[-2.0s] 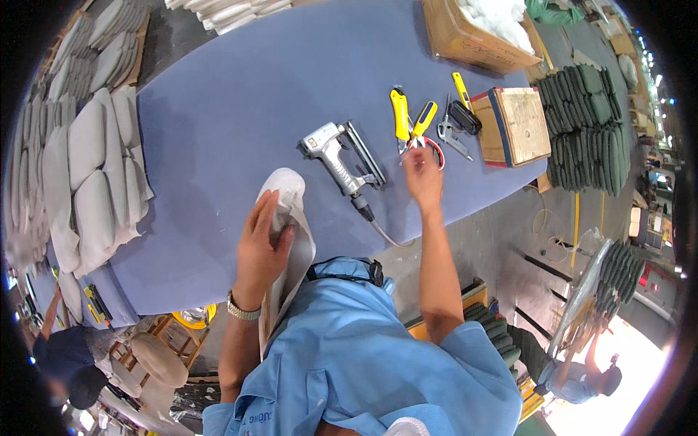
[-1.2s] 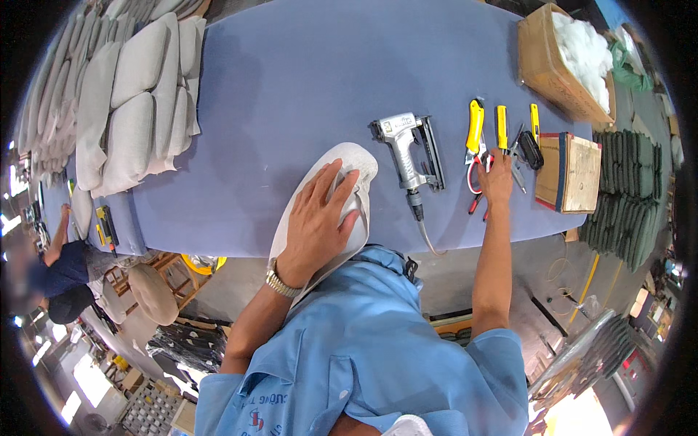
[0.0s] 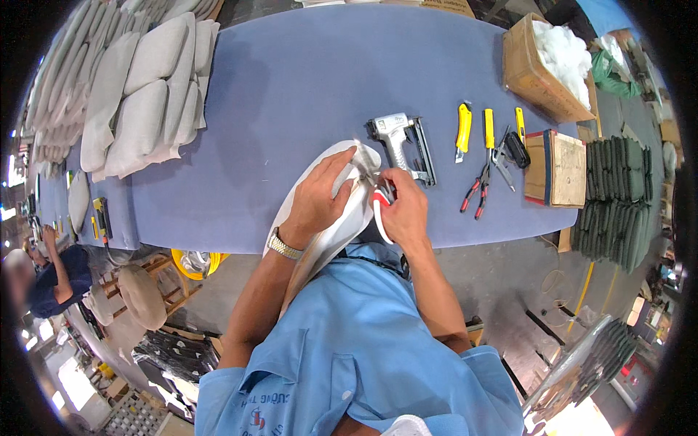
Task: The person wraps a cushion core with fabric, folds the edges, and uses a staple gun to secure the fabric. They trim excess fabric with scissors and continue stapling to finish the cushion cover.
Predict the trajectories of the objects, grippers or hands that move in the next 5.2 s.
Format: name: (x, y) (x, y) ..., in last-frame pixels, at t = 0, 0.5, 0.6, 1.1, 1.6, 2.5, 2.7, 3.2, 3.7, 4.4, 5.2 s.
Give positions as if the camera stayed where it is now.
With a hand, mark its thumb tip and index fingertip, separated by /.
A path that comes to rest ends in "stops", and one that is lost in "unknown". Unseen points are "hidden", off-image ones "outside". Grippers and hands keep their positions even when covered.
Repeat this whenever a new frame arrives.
red and white scissors: (378, 194) (388, 184) (386, 182) (388, 239) (374, 242) (388, 239) (382, 237) (380, 231) (379, 240) (379, 237) (373, 235)
left hand: (350, 182)/(356, 149) (351, 185)/(359, 163) (352, 184)/(360, 163) (351, 179)/(358, 160) (346, 191)/(356, 161) (355, 179)/(359, 173) (355, 176)/(355, 172) (356, 180)/(357, 174) (349, 178)/(348, 176) stops
right hand: (371, 191)/(383, 178) (370, 183)/(373, 175) (366, 182)/(370, 175) (379, 222)/(365, 243) (375, 217)/(350, 246) (387, 221)/(363, 240) (383, 216)/(360, 241) (377, 213)/(357, 233) (376, 220)/(352, 243) (377, 225)/(357, 248) (373, 221)/(350, 245)

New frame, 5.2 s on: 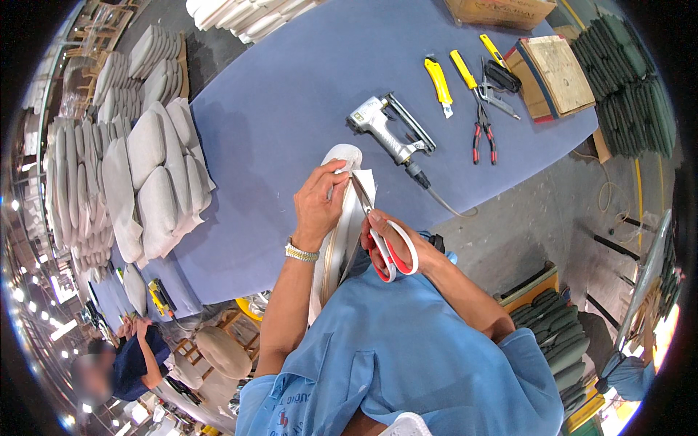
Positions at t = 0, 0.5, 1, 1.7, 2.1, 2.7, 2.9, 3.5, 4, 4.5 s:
grey fabric-covered cushion: (339, 229) (330, 233) (308, 241) (317, 246) (319, 244) (315, 248) (316, 248) (316, 244) stops
red and white scissors: (376, 225) (358, 218) (326, 213) (348, 225) (349, 220) (348, 225) stops
left hand: (345, 179)/(344, 178) (342, 177)/(340, 175) (330, 166)/(329, 163) (349, 172)/(349, 171) (351, 174)/(352, 173) (349, 172)/(348, 170) (349, 172)/(349, 168) (348, 169)/(349, 166) stops
right hand: (375, 210)/(369, 241) (357, 201)/(343, 227) (321, 196)/(314, 215) (362, 201)/(338, 221) (353, 199)/(337, 215) (360, 206)/(334, 220) stops

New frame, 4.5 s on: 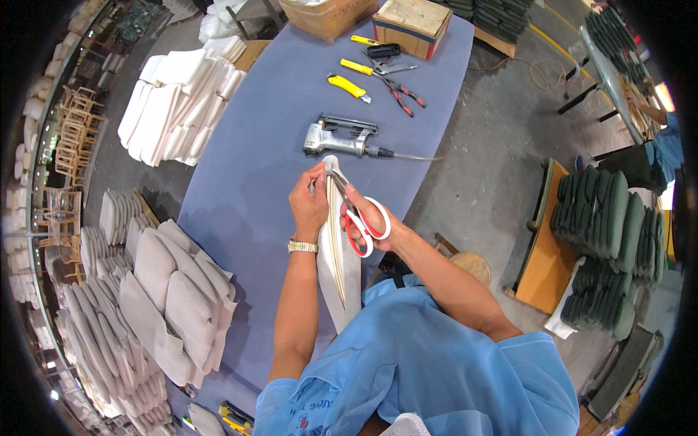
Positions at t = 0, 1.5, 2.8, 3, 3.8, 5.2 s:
grey fabric-covered cushion: (337, 249) (342, 248) (292, 225) (229, 212) (273, 235) (295, 227)
red and white scissors: (354, 209) (408, 207) (267, 139) (209, 170) (252, 206) (286, 224)
left hand: (321, 174)/(321, 172) (345, 191)/(332, 166) (252, 151)/(257, 138) (162, 224)/(150, 197) (251, 310)/(260, 298) (380, 293)/(386, 280)
right hand: (350, 183)/(343, 215) (391, 206)/(400, 211) (283, 179)/(274, 173) (205, 193)/(195, 182) (249, 223)/(249, 206) (286, 233)/(281, 221)

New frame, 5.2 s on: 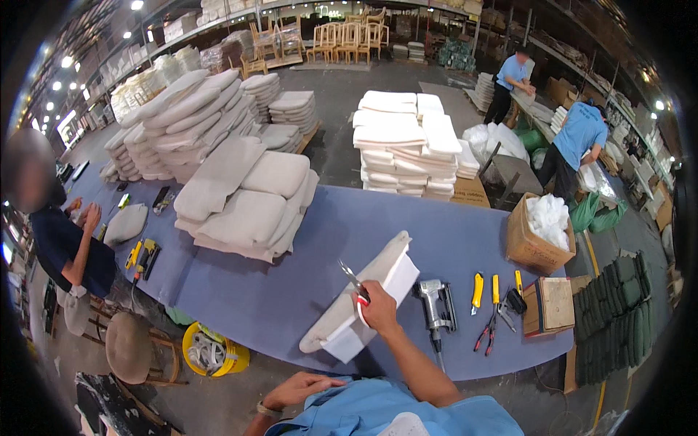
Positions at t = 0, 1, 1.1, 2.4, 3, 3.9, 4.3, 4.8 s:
red and white scissors: (360, 292) (353, 289) (353, 289) (353, 332) (346, 324) stops
left hand: (332, 384)/(341, 385) (309, 348)/(300, 335) (315, 344)/(305, 330) (326, 330)/(325, 327) (320, 319)/(322, 323) (318, 317)/(322, 320) stops
right hand: (353, 294)/(361, 287) (350, 289)/(358, 277) (350, 289)/(358, 277) (363, 343)/(360, 323) (353, 334)/(351, 315) (359, 331)/(357, 307) (355, 332)/(351, 308) (351, 329)/(351, 311)

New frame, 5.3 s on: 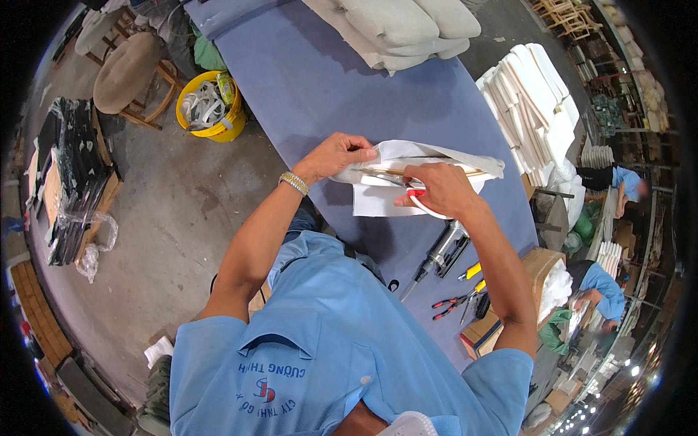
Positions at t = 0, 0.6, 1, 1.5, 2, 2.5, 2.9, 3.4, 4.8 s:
grey fabric-covered cushion: (418, 172) (417, 174) (418, 177) (416, 175) (416, 175) (416, 173) (419, 177) (430, 162) (358, 158)
red and white scissors: (407, 186) (401, 189) (404, 190) (404, 189) (404, 189) (431, 198) (468, 275) (459, 279) (459, 279)
left hand: (376, 155)/(375, 161) (373, 155)/(372, 163) (350, 188)/(355, 158) (350, 185)/(355, 155) (351, 185)/(356, 156) (348, 182)/(351, 155) (353, 187)/(357, 153) (368, 141)/(377, 104) (293, 87)/(314, 68)
right hand: (397, 205)/(408, 180) (389, 201)/(401, 183) (392, 204)/(403, 184) (389, 205)/(400, 178) (390, 205)/(402, 181) (421, 208)/(431, 184) (460, 275)/(474, 270) (466, 252)/(475, 244) (396, 216)/(407, 193)

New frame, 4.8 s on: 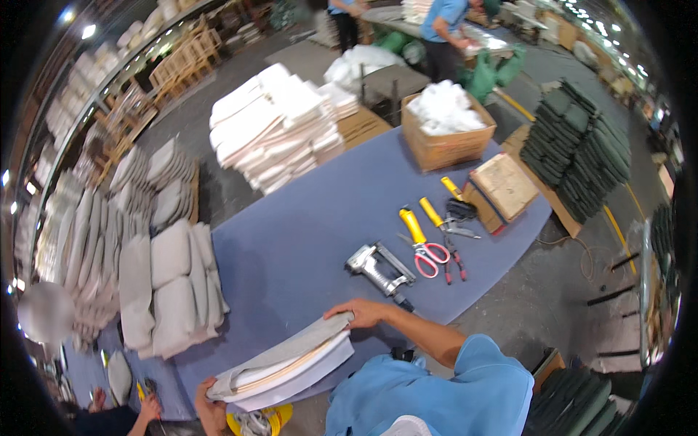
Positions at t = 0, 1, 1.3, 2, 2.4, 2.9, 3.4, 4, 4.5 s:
grey fabric-covered cushion: (284, 365) (286, 300) (278, 309) (286, 325) (286, 332) (285, 333) (279, 324) (283, 341) (265, 347)
red and white scissors: (424, 253) (424, 253) (424, 253) (424, 253) (424, 253) (424, 253) (424, 253) (438, 247) (351, 248)
left hand: (228, 398)/(215, 383) (270, 330)/(272, 321) (321, 369)/(317, 362) (326, 371)/(294, 368) (332, 372)/(303, 370) (328, 375)/(298, 372) (306, 387)/(287, 383) (297, 397)/(273, 390) (283, 390)/(264, 385)
right hand: (343, 330)/(324, 319) (310, 354)/(320, 355) (310, 361)/(315, 361) (318, 355)/(328, 356) (316, 367)/(313, 361) (312, 373)/(314, 366) (299, 379)/(299, 376) (440, 247)/(435, 228) (352, 250)/(341, 235)

